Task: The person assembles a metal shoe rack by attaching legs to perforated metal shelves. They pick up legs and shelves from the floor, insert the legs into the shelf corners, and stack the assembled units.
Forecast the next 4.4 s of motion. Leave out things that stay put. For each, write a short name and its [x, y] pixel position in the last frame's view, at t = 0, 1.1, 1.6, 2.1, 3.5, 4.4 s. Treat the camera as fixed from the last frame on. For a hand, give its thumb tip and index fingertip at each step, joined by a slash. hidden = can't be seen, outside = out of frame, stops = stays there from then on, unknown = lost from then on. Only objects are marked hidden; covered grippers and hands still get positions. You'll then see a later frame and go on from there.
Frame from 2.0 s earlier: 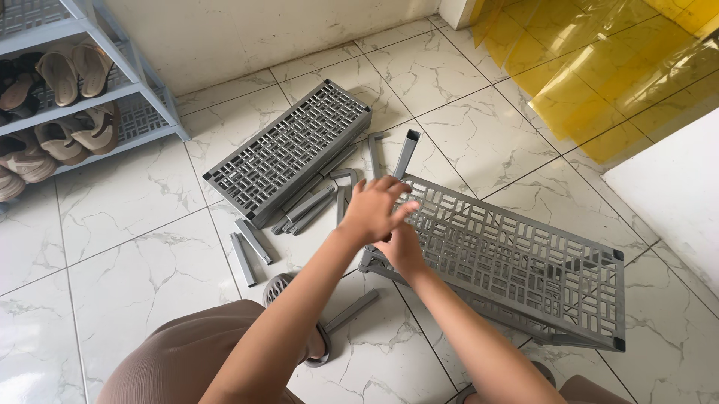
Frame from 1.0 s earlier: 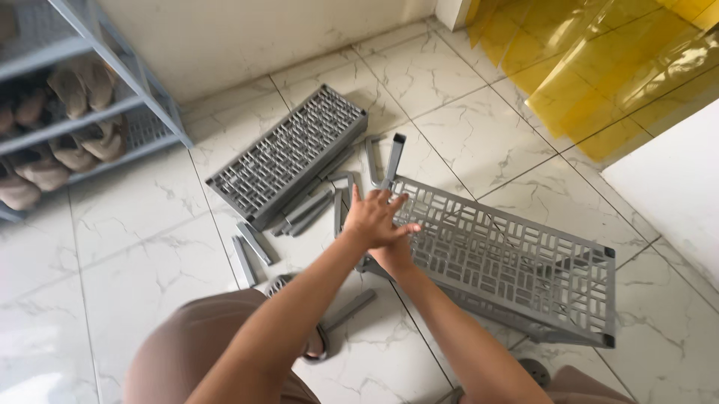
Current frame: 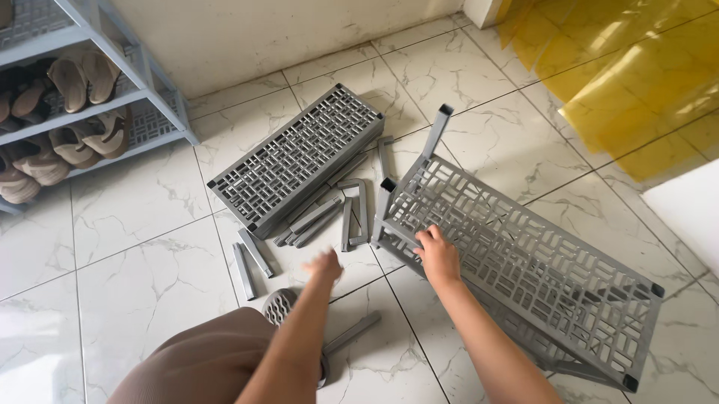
partly assembled gray shoe rack: [517, 269] [511, 263] [490, 244] [485, 245] [476, 242] [479, 245]
gray square tube leg: [383, 202] [382, 192] [363, 177] [367, 165] [357, 157] [358, 165]
gray square tube leg: [352, 332] [448, 297] [667, 339] outside [689, 311] [672, 305]
left hand: [342, 269]/[330, 255] [433, 311]/[432, 292] [479, 280]/[459, 272] [471, 283]/[450, 273] [408, 232]/[393, 228] [412, 236]/[404, 234]
right hand: [416, 248]/[419, 237] [453, 305]/[458, 281] [671, 329]/[680, 322] outside [688, 291]/[715, 289] [694, 249]/[679, 275]

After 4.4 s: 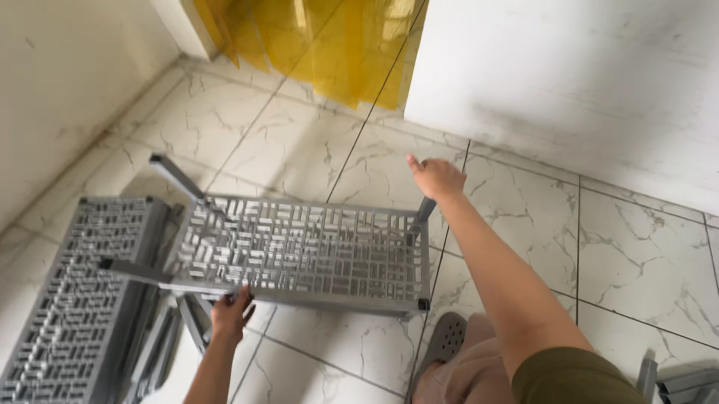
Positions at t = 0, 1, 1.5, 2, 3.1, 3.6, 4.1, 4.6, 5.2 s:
partly assembled gray shoe rack: [306, 251] [306, 275] [307, 256] [326, 249] [276, 301] [311, 254] stops
gray square tube leg: [135, 270] [120, 313] [161, 288] [186, 279] [84, 340] [145, 287] stops
gray square tube leg: [427, 204] [428, 210] hidden hidden [416, 238] [441, 202] stops
gray square tube leg: hidden hidden [154, 355] [153, 362] [325, 314] [461, 276] [449, 286] [452, 295] [449, 288]
left hand: [246, 288]/[243, 290] [227, 374]/[206, 370] [175, 358]/[138, 343] [198, 358]/[165, 352] [322, 310]/[334, 303] [317, 330]/[317, 285] stops
right hand: [410, 158]/[423, 178] [337, 308]/[331, 293] [334, 358]/[322, 346] [352, 334]/[348, 324] [348, 315]/[315, 310] [457, 276]/[460, 259] [454, 287]/[452, 264] [460, 298]/[463, 282] [448, 295]/[450, 264]

